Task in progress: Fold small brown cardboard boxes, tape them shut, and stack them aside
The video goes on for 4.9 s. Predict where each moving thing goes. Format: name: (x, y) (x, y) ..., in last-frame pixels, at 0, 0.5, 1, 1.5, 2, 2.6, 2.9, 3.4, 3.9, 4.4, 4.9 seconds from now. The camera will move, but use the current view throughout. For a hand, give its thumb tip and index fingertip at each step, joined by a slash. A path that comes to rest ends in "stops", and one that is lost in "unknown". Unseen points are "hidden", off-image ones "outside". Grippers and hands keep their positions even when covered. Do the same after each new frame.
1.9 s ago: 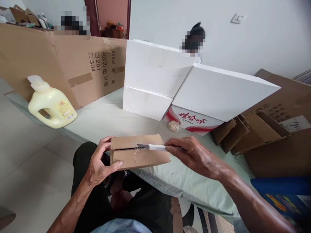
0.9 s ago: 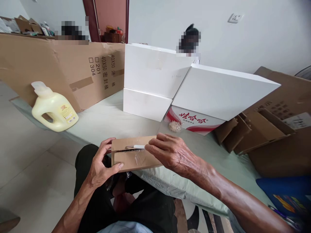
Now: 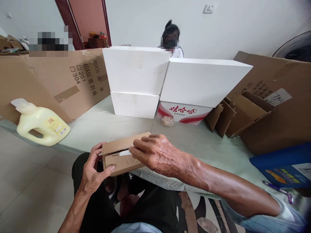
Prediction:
small brown cardboard box: (124, 155) (126, 154) (133, 153) (129, 154) (128, 157) (127, 156) (127, 156) (128, 154) (132, 154) (133, 152) (134, 152)
white utility knife: (128, 153) (140, 146) (171, 153) (185, 162) stops
left hand: (113, 162)/(108, 150) (111, 162)/(107, 150) (114, 162)/(112, 144) (118, 141)/(119, 143) (130, 139)/(132, 141) (130, 135)/(123, 138) (128, 127)/(122, 130) (122, 143)/(121, 145) (127, 145)/(130, 147) (133, 152)/(134, 149) (130, 150)/(130, 154)
right hand: (137, 149)/(137, 152) (147, 142)/(147, 149) (173, 152)/(170, 150) (139, 153)/(138, 144) (139, 148)/(137, 136) (139, 148)/(138, 136) (139, 148)/(137, 137) (140, 147)/(138, 136) (141, 147)/(138, 146) stops

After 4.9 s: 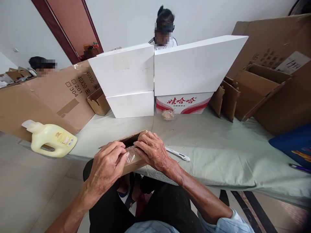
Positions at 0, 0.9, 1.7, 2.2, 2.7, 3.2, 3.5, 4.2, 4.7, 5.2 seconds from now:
small brown cardboard box: (130, 153) (130, 153) (126, 149) (127, 152) (126, 147) (126, 147) (126, 147) (126, 147) (126, 147) (128, 150)
strip of clear tape: (130, 155) (130, 156) (135, 170) (130, 160) (139, 150) (139, 154) (139, 156) (144, 156) (172, 115) (168, 115)
left hand: (125, 151)/(126, 155) (124, 149)/(126, 152) (128, 162)/(131, 171) (125, 152)/(125, 161) (123, 145)/(125, 150) (136, 149)/(139, 156) (136, 151)/(140, 155) (137, 152)/(141, 157) (112, 156)/(113, 155) (100, 152)/(107, 151)
right hand: (136, 146)/(134, 146) (136, 145)/(134, 147) (135, 143)/(135, 145) (146, 143)/(137, 141) (149, 144)/(148, 150) (140, 151)/(142, 155) (139, 152)/(142, 155) (141, 159)/(140, 149) (171, 113)/(174, 121) (169, 113)/(172, 111)

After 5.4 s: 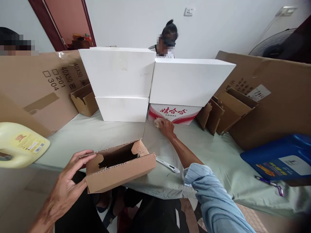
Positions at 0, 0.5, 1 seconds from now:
left hand: (92, 168)/(96, 156) (90, 175)/(104, 158) (88, 169)/(108, 156)

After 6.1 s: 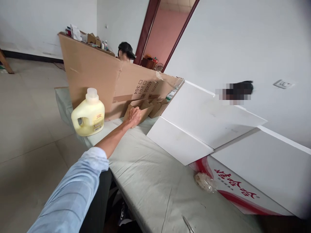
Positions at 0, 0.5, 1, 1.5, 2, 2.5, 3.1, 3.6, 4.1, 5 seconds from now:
small brown cardboard box: (139, 112) (152, 178) outside outside outside (175, 230) outside outside outside (169, 224)
white utility knife: (189, 225) (189, 225) (189, 225) (189, 225) hidden hidden outside outside (181, 232) outside
left hand: (143, 116)/(141, 111) (127, 158)/(119, 159) (148, 197)/(141, 177) outside/(139, 198) outside/(144, 181) (145, 226)/(151, 203) (146, 231)/(152, 219) (145, 230)/(152, 207) (146, 232)/(153, 206) outside/(149, 197)

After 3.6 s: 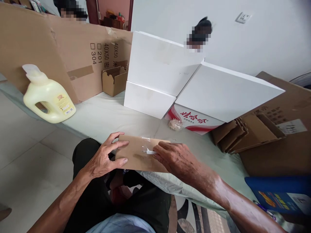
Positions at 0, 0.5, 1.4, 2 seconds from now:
white utility knife: (154, 152) (150, 151) (195, 143) (196, 166)
left hand: (124, 157)/(128, 144) (124, 157)/(129, 144) (125, 168)/(125, 140) (128, 145)/(129, 139)
right hand: (154, 153)/(159, 159) (156, 149)/(156, 154) (189, 145)/(186, 143) (165, 161)/(164, 146)

